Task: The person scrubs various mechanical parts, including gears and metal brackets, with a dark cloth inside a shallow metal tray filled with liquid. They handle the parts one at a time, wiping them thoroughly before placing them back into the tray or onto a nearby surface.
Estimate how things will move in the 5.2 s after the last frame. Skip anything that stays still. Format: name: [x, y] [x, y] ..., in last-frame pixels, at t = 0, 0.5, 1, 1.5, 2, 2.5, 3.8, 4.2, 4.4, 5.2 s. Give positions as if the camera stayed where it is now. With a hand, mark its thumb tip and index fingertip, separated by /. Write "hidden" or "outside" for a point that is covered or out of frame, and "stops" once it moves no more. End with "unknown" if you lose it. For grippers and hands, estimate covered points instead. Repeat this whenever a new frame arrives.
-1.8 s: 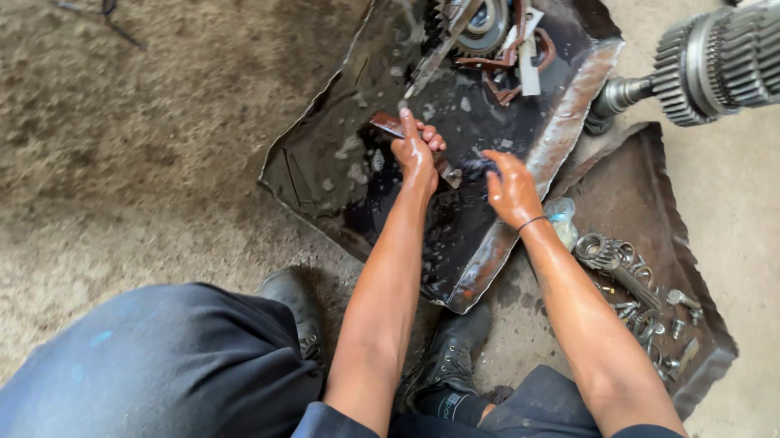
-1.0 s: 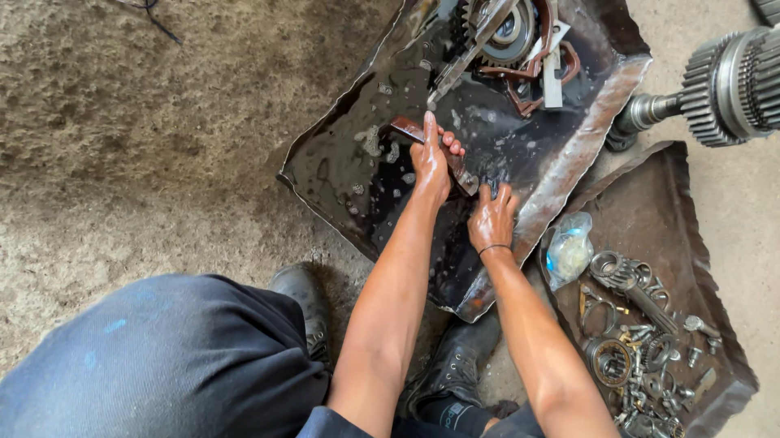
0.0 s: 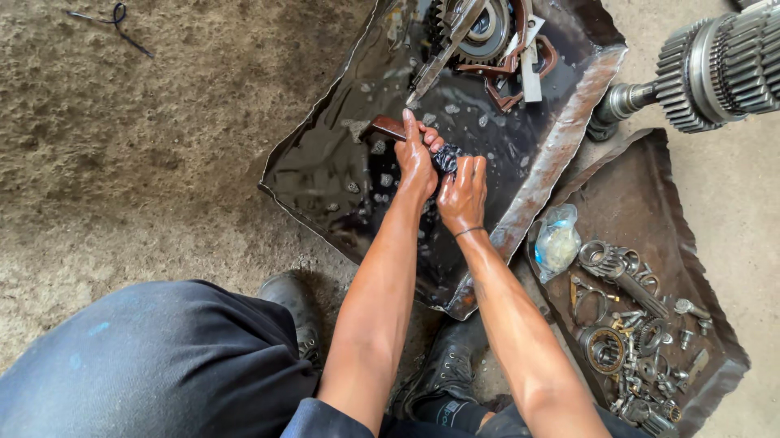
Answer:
reddish-brown curved metal bracket: [412, 142] [414, 148] [416, 157] [421, 144] [461, 131] [472, 152] [482, 159] [484, 164] [485, 167] [464, 138]
dark blue wet cloth: [447, 158] [484, 162] [474, 176] [479, 167] [489, 124] [475, 95] [496, 119] [499, 116] [496, 129] [487, 170]
left hand: [404, 112]/[419, 130] [407, 111]/[420, 131] [399, 119]/[415, 138] [401, 106]/[419, 134] [479, 151]/[464, 152] [485, 176]/[472, 169] [491, 171]/[485, 150] [494, 167]/[484, 157] [489, 182]/[482, 168] [469, 155]/[463, 145]
right hand: [450, 173]/[456, 162] [500, 162]/[499, 168] [478, 175]/[485, 157] [487, 149]/[479, 154] [492, 117]/[497, 117] [461, 93]/[474, 97] [488, 111]/[493, 109] [490, 113]/[492, 110] [486, 110]/[485, 111] [486, 163]/[508, 141]

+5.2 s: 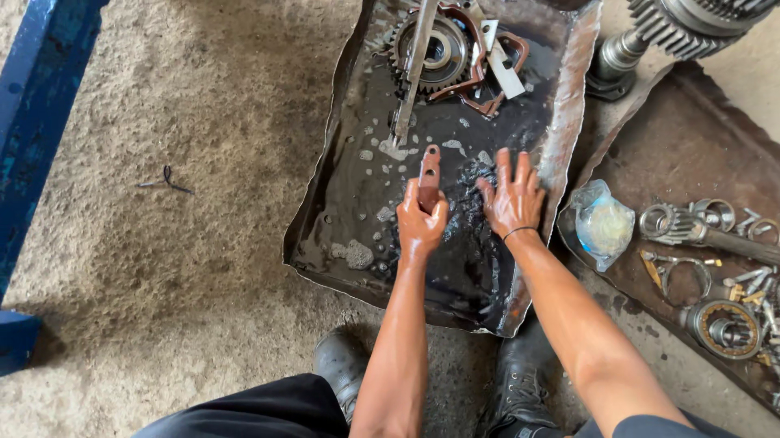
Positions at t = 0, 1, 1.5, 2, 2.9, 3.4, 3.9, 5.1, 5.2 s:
reddish-brown curved metal bracket: [429, 183] [400, 160] [406, 160] [401, 188] [423, 163] [430, 168] [424, 172] [430, 202] [427, 201]
dark blue wet cloth: [480, 195] [410, 167] hidden hidden [436, 211] [437, 195] [436, 194] [442, 174] [456, 166]
left hand: [440, 196]/[431, 189] [395, 164]/[403, 157] [399, 166]/[409, 162] [393, 194]/[401, 181] [415, 156]/[428, 153] [421, 162]/[427, 180] [413, 167]/[419, 191] [413, 183]/[407, 198] [408, 181]/[407, 198]
right hand: [477, 188]/[490, 160] [416, 176]/[415, 164] unknown

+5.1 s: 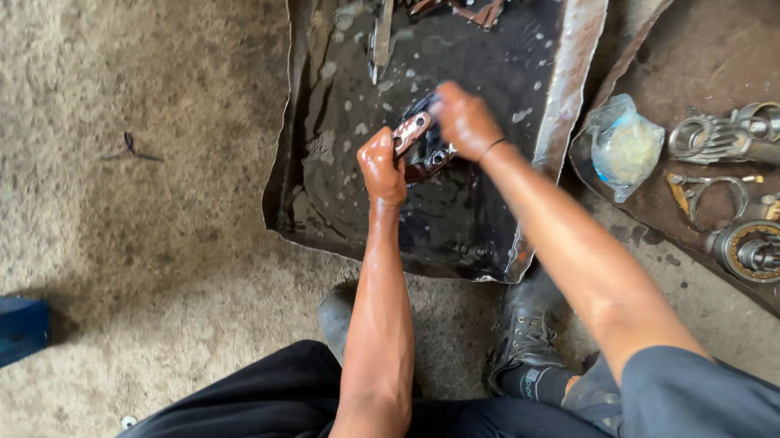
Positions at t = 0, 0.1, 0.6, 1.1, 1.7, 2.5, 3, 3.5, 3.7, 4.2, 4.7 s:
reddish-brown curved metal bracket: [412, 156] [409, 155] [400, 151] [392, 118] [401, 100] [420, 123] [411, 104] [400, 105] [395, 116] [408, 117] [406, 116]
dark blue wet cloth: [429, 112] [445, 100] [456, 120] [400, 142] [417, 122] [440, 99] [425, 122] [411, 133] [422, 151] [421, 149] [439, 132]
left hand: [387, 137]/[386, 154] [382, 135]/[386, 155] [372, 128]/[397, 117] [373, 112]/[350, 74] [385, 101]/[366, 64] [430, 119]/[421, 85] [394, 101]/[384, 63] [379, 102]/[378, 68] [374, 107]/[396, 89] [390, 113]/[403, 98] [384, 105]/[410, 117]
right hand: [439, 107]/[437, 100] [462, 93]/[464, 78] [453, 98]/[449, 102] [411, 119]/[405, 106] [434, 102]/[419, 106] [474, 54]/[446, 88] [431, 124]/[423, 130] [414, 134]/[403, 133] [419, 160]/[413, 151] [414, 132]/[403, 132] [456, 115]/[448, 112]

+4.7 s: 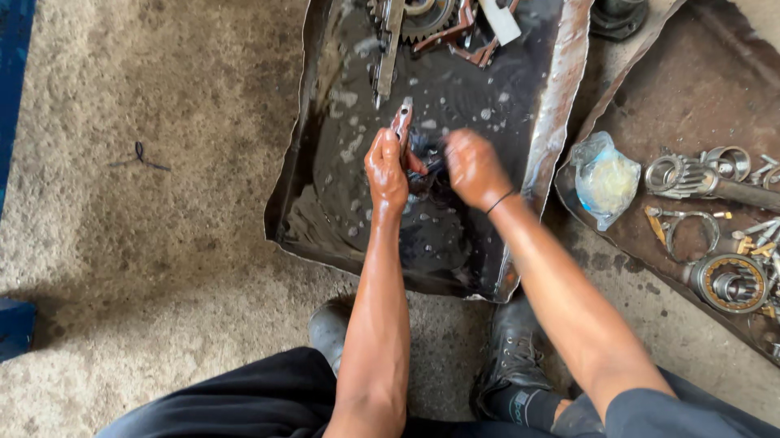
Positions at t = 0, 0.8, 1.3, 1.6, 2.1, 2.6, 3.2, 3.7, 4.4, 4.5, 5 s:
reddish-brown curved metal bracket: [406, 144] [402, 145] [416, 150] [412, 130] [428, 115] [418, 139] [433, 135] [425, 163] [405, 147] [403, 143] [435, 148]
dark blue wet cloth: [434, 162] [466, 138] [463, 149] [482, 123] [425, 75] [467, 131] [445, 110] [437, 144] [420, 131] [418, 125] [425, 180]
left hand: [387, 132]/[409, 145] [388, 135]/[407, 146] [399, 131]/[419, 114] [397, 123]/[421, 102] [434, 119]/[438, 95] [416, 129]/[433, 110] [443, 134]/[423, 113] [403, 112]/[405, 99] [398, 114]/[409, 105] [401, 116]/[408, 105] [419, 122]/[431, 118]
right hand: [451, 148]/[444, 145] [457, 164]/[467, 132] [463, 143]/[461, 132] [486, 87]/[460, 96] [400, 33]/[409, 17] [450, 123]/[470, 120] [456, 135]/[445, 110] [445, 147]/[448, 125] [430, 147]/[428, 118] [426, 153]/[421, 122] [430, 181]/[444, 177]

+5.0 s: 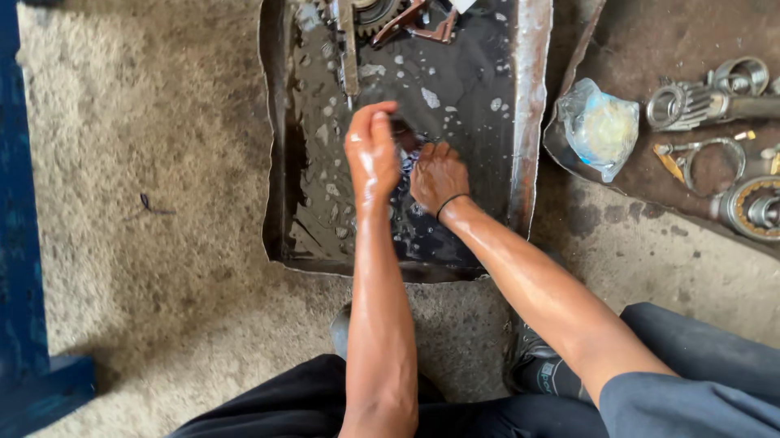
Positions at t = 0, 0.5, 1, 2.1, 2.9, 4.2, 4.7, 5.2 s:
reddish-brown curved metal bracket: [402, 134] [407, 159] [408, 162] [398, 161] [394, 162] [397, 152] [400, 154] [412, 168]
dark blue wet cloth: [412, 164] [407, 123] [405, 127] [438, 160] [413, 172] [451, 118] [394, 111] [369, 107]
left hand: [378, 114]/[390, 106] [381, 108]/[392, 102] [380, 115]/[390, 110] [373, 120]/[380, 117] [375, 111]/[381, 110] [366, 110]/[374, 108] [375, 106]/[377, 98] [416, 112]/[415, 93]
right hand: [416, 163]/[430, 155] [406, 134]/[415, 124] [412, 138]/[421, 132] [443, 154]/[445, 139] [409, 176]/[408, 153] [446, 135]/[441, 105] [388, 100]/[390, 89] [348, 115]/[368, 110]

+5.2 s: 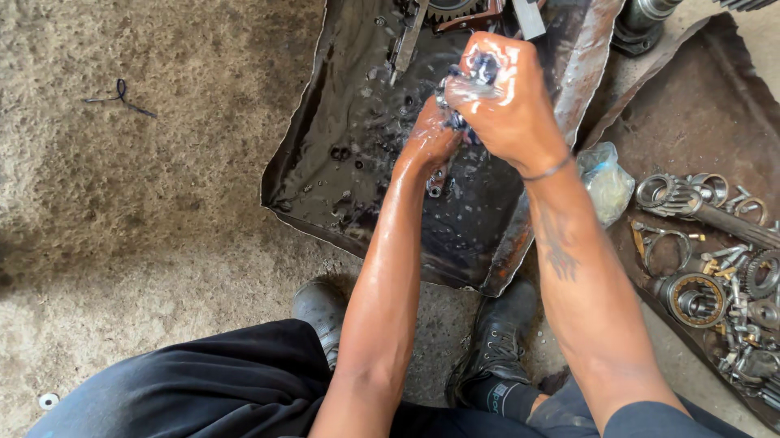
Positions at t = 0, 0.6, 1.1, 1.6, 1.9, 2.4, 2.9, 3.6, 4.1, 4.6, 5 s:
reddish-brown curved metal bracket: [440, 164] [434, 167] [431, 126] [407, 133] [426, 129] [425, 138] [408, 142] [431, 149] [418, 145] [418, 156] [417, 159]
dark blue wet cloth: [473, 85] [489, 132] [479, 129] [427, 103] [449, 98] [445, 109] [424, 113] [461, 132] [441, 115] [436, 131] [435, 134]
left hand: [469, 113]/[471, 97] [448, 131]/[430, 119] [435, 125]/[415, 99] [436, 126]/[424, 102] [430, 150]/[427, 111] [431, 154]/[426, 117] [424, 152]/[418, 132] [440, 172]/[416, 136] [435, 165]/[415, 143] [427, 166]/[410, 151] [431, 172]/[410, 155]
right hand: [447, 84]/[471, 88] [481, 145]/[504, 109] [465, 149]/[482, 119] [425, 94]/[424, 100] [436, 83]/[438, 94] [442, 98]/[434, 106] [430, 106]/[431, 99] [459, 121]/[459, 134] [438, 94]/[443, 113] [432, 108]/[421, 123] [439, 107]/[429, 121]

